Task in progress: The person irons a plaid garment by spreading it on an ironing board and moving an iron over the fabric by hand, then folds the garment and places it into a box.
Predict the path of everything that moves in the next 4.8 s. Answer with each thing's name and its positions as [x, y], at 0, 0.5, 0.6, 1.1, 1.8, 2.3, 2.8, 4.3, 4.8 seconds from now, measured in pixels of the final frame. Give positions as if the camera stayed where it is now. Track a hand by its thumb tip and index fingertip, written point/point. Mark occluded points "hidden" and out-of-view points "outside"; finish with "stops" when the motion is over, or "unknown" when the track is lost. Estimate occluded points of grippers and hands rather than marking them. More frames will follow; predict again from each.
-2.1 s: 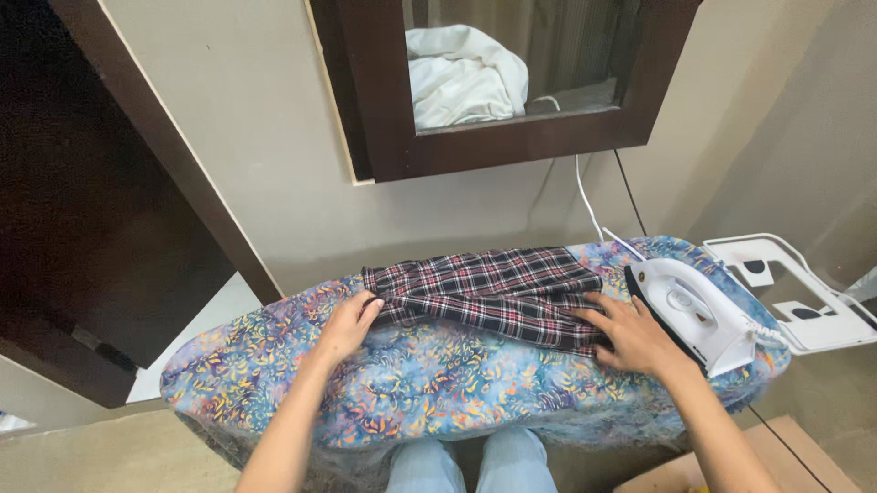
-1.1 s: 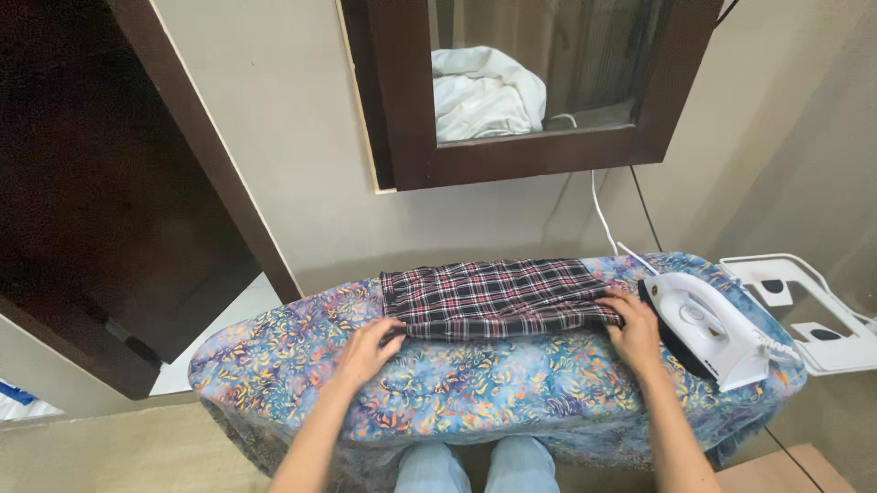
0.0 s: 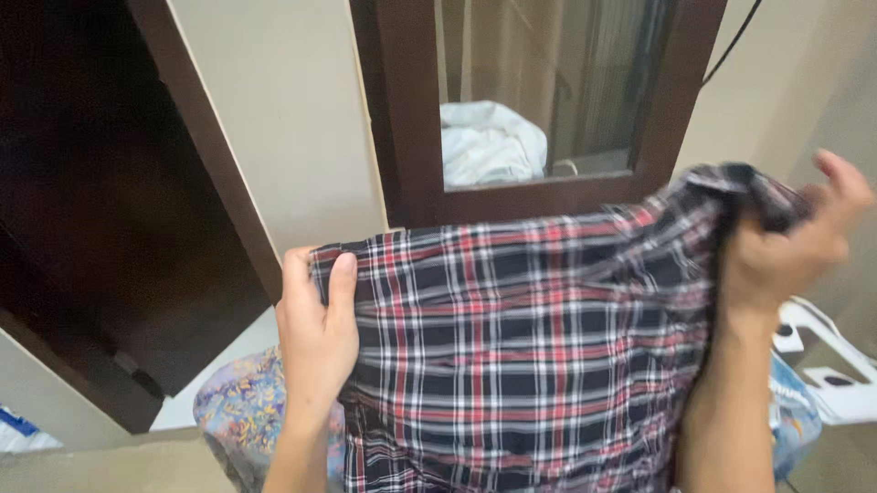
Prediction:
black, red and white plaid garment: [528, 349] [492, 390] [495, 390] [502, 382] [499, 389] stops
white electric iron: [703, 367] [703, 367] [703, 367] [705, 364] [506, 318] [542, 322] [594, 344] [475, 332] [526, 328]
left hand: [340, 254]/[337, 259] [409, 324]/[395, 311] [418, 338]/[407, 324] [396, 334]/[374, 340] [394, 321]/[382, 331] [389, 327]/[380, 333] [392, 326]/[383, 333] [404, 337]/[388, 314] [409, 338]/[401, 325]
right hand: [765, 195]/[826, 157] [535, 308]/[548, 274] [527, 326]/[535, 303] [659, 317]/[707, 308] [482, 302]/[500, 304] [517, 296]/[531, 285] [563, 320]/[573, 312] [439, 317]/[450, 311] [492, 305]/[508, 298]

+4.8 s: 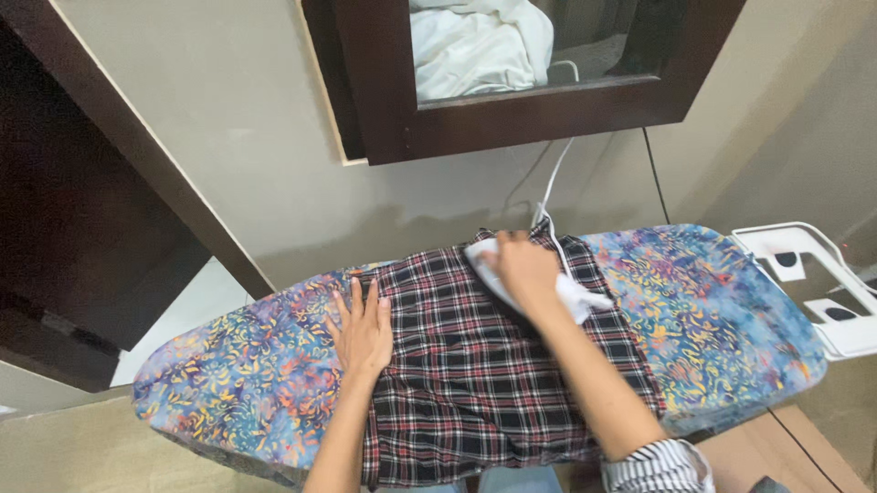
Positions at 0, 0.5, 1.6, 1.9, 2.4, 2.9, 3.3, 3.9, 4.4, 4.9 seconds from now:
white electric iron: [525, 285] [593, 330] [610, 316] [530, 319] [455, 291] [606, 301] [475, 347] [680, 317] [723, 317] [723, 317]
left hand: [385, 301]/[374, 283] [384, 328]/[366, 303] [397, 323]/[380, 300] [393, 324]/[368, 296] [388, 326]/[358, 295] [389, 325]/[364, 295] [353, 335]/[331, 301] [373, 318]/[346, 309] [383, 308]/[359, 309] [378, 279]/[367, 283]
right hand: [482, 257]/[499, 246] [554, 308]/[561, 289] [571, 279]/[589, 268] [488, 297]/[502, 283] [408, 273]/[427, 258] [574, 262]/[591, 253] [427, 350]/[438, 326] [638, 275]/[662, 269] [596, 280]/[628, 281] [600, 271]/[619, 278]

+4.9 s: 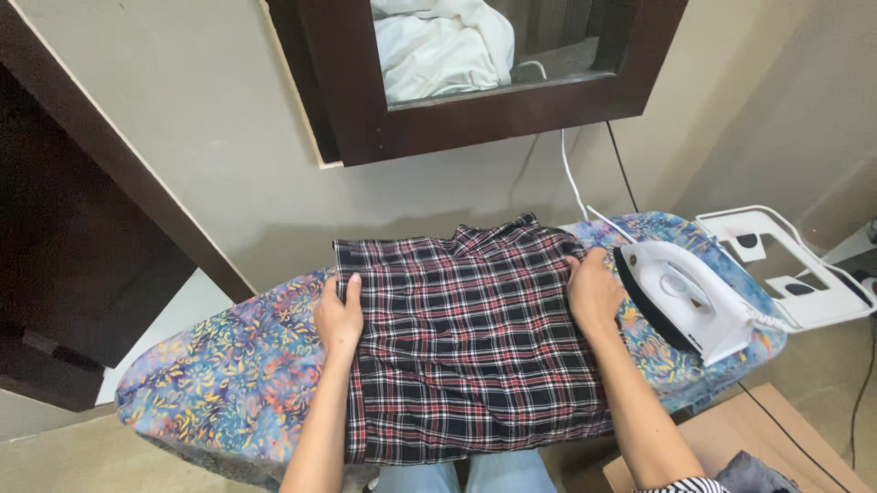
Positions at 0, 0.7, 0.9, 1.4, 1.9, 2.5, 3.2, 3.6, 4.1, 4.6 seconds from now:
black, red and white plaid garment: [466, 340] [480, 327] stops
white electric iron: [681, 297] [679, 297] [676, 300] [435, 316] [582, 326] [467, 382] [608, 342] [485, 328] [504, 305] [529, 288]
left hand: [355, 276]/[345, 281] [373, 302]/[350, 283] [370, 315]/[344, 294] [360, 286]/[335, 270] [381, 316]/[363, 296] [303, 334]/[288, 303] [385, 317]/[376, 287] [363, 325]/[349, 287] [393, 319]/[377, 293] [390, 317]/[372, 296]
right hand: [569, 259]/[588, 265] [641, 251]/[694, 228] [648, 261]/[683, 259] [403, 294]/[423, 270] [550, 291]/[566, 278] [436, 386]/[437, 357] [576, 317]/[590, 301] [453, 316]/[462, 291] [467, 292]/[482, 275] [501, 265]/[519, 254]

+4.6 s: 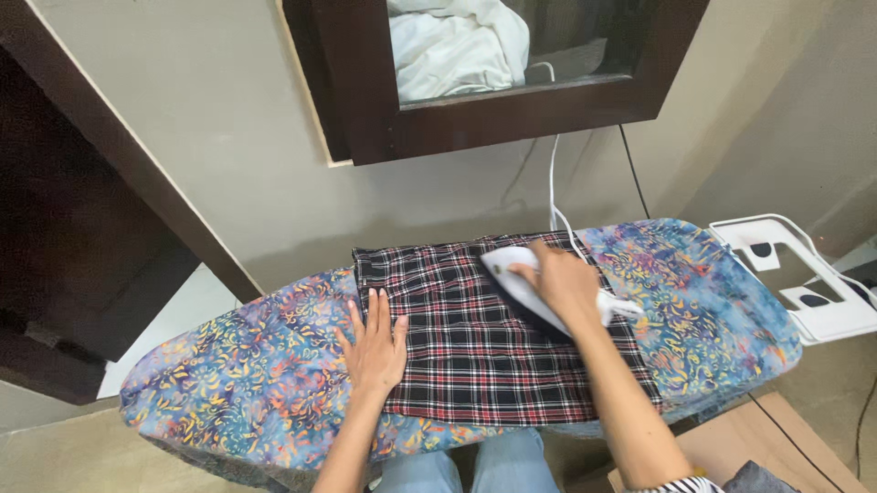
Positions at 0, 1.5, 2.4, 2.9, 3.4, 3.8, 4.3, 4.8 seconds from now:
white electric iron: [545, 290] [455, 398] [458, 329] [519, 299] [577, 361] [455, 401] [589, 386] [444, 354]
left hand: [402, 317]/[383, 295] [333, 317]/[325, 280] [383, 339]/[357, 308] [399, 338]/[374, 311] [366, 343]/[361, 306] [297, 360]/[291, 322] [397, 377]/[386, 337] [365, 366]/[328, 330]
right hand: [516, 266]/[534, 255] [424, 394]/[424, 362] [427, 312]/[440, 292] [477, 278]/[506, 263] [546, 347]/[554, 323] [421, 401]/[427, 373] [547, 373]/[566, 347] [402, 345]/[419, 316]

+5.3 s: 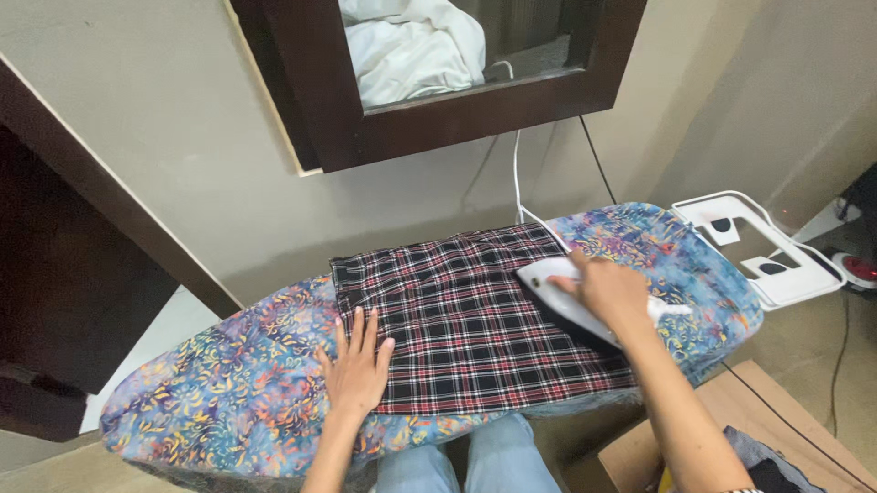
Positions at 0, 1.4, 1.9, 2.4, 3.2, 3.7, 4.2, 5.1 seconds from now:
black, red and white plaid garment: [469, 322] [468, 319] [471, 323] [459, 311] [451, 322] [453, 309] [468, 319] [463, 334]
white electric iron: [585, 303] [647, 286] stops
left hand: [390, 339]/[375, 310] [347, 405]/[362, 392] [359, 374]/[357, 387] [358, 336]/[349, 333] [353, 286]/[339, 267] [358, 282]/[351, 275] [362, 294]/[359, 287] [374, 300]/[374, 285]
right hand: [547, 284]/[577, 275] [630, 368]/[614, 368] [602, 323]/[588, 319] [559, 286]/[550, 270] [469, 229]/[474, 219] [389, 260]/[363, 262] [501, 225]/[498, 217] [521, 274]/[526, 255]

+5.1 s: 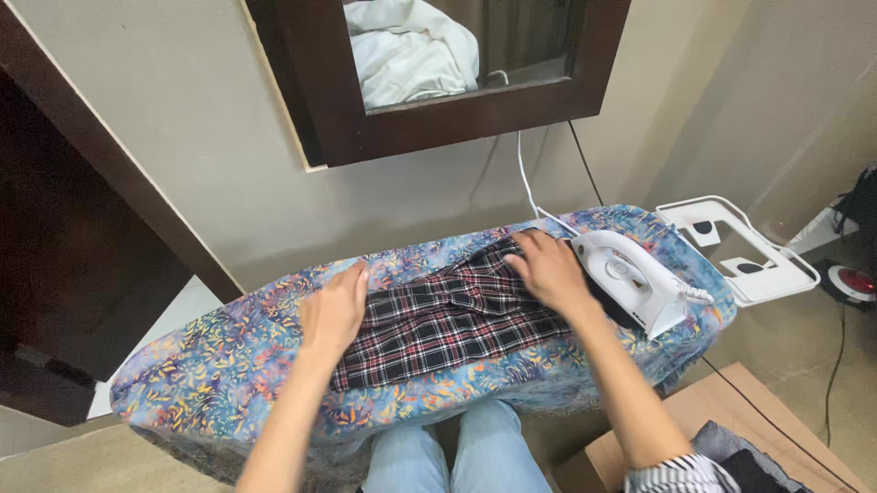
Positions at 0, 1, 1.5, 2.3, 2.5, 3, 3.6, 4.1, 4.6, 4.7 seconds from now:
white electric iron: [630, 281] [604, 252] [439, 302] [442, 306] [454, 292] [528, 287] [456, 299] [595, 286] [649, 286] [649, 285]
left hand: [371, 283]/[372, 272] [370, 318]/[361, 289] [363, 321]/[343, 291] [362, 322]/[349, 293] [361, 323]/[347, 293] [348, 325]/[337, 294] [355, 326]/[343, 295] stops
right hand: [508, 265]/[514, 249] [580, 219]/[616, 226] [396, 288]/[427, 271] [410, 284]/[439, 276] [420, 280]/[443, 272] [495, 259]/[522, 254] [421, 284]/[448, 279] [565, 253]/[596, 252] [589, 241]/[629, 229] [562, 260]/[594, 264]

